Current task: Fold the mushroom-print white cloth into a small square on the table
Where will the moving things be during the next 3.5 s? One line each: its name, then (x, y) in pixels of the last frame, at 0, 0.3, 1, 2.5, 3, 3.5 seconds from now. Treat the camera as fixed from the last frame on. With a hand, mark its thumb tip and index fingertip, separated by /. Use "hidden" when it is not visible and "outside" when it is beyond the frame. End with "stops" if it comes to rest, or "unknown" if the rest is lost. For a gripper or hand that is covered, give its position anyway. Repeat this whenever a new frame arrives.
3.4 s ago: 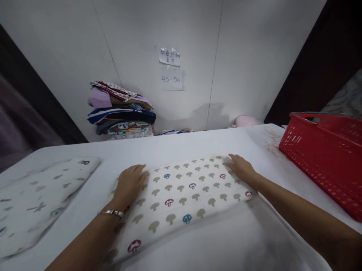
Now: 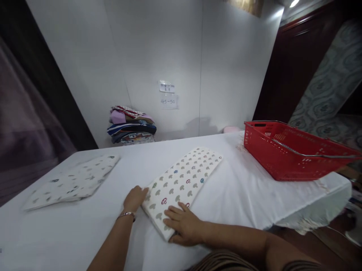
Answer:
left hand: (146, 187)/(144, 193) (147, 186)/(150, 190) (180, 206)/(179, 194) (164, 204)/(159, 193) (164, 200)/(159, 191) (151, 181)/(150, 186)
right hand: (170, 242)/(162, 225) (189, 199)/(187, 190) unknown

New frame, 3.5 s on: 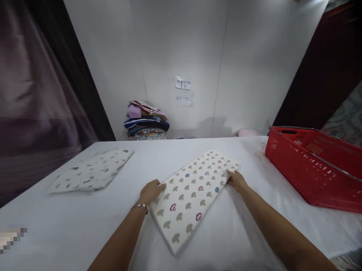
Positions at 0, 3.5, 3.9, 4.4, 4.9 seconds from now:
mushroom-print white cloth: (193, 190) (178, 184) (178, 185) (186, 192) (186, 192)
left hand: (162, 182)/(159, 187) (122, 197)/(121, 197) (151, 209)/(153, 198) (158, 222)/(161, 217) (176, 214)/(182, 211)

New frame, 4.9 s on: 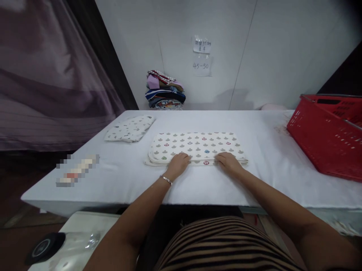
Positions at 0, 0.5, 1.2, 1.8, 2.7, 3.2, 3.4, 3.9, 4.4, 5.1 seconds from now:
left hand: (189, 161)/(193, 160) (185, 162)/(191, 162) (180, 163)/(185, 159) (181, 163)/(186, 159) (173, 166)/(178, 163) (156, 167)/(160, 161) (155, 167)/(160, 160) (174, 166)/(175, 158) (190, 164)/(193, 163) (191, 165)/(193, 164)
right hand: (218, 161)/(212, 159) (216, 160)/(210, 158) (248, 164)/(242, 158) (243, 160)/(236, 159) (247, 167)/(241, 159) unknown

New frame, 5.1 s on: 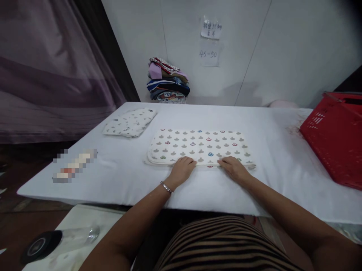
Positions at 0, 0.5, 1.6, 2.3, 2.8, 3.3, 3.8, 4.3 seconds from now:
left hand: (193, 165)/(195, 165) (201, 168)/(204, 160) (207, 163)/(210, 163) (205, 162)/(209, 163) (204, 158)/(204, 153) (202, 157)/(202, 149) (203, 149)/(200, 142) (205, 150)/(202, 141)
right hand: (223, 165)/(215, 163) (237, 167)/(230, 161) (247, 166)/(240, 163) (252, 166)/(244, 164) (251, 160)/(245, 158) (241, 148)/(243, 152) (245, 151)/(246, 149) (247, 150)/(243, 154)

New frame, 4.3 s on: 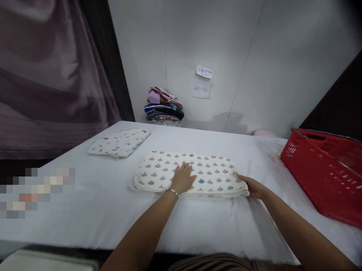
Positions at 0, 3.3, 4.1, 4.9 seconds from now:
left hand: (196, 175)/(194, 166) (130, 185)/(134, 180) (136, 188)/(137, 196) (138, 187)/(138, 194)

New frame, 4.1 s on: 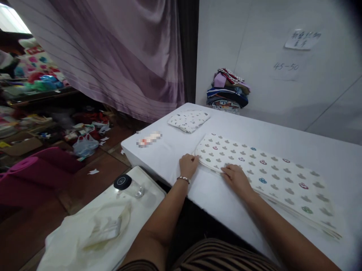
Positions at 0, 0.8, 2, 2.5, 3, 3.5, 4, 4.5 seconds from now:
left hand: (197, 156)/(196, 163) (198, 156)/(197, 161) (197, 154)/(198, 161) (201, 163)/(206, 164) (201, 162)/(203, 165) (202, 164)/(207, 162) (202, 161)/(206, 161) (213, 167)/(217, 166)
right hand: (223, 172)/(219, 171) (217, 168)/(213, 168) (213, 165)/(211, 167) (213, 165)/(212, 167) (212, 165)/(210, 165) (211, 166)/(208, 166) (255, 186)/(247, 181) (279, 198)/(268, 191)

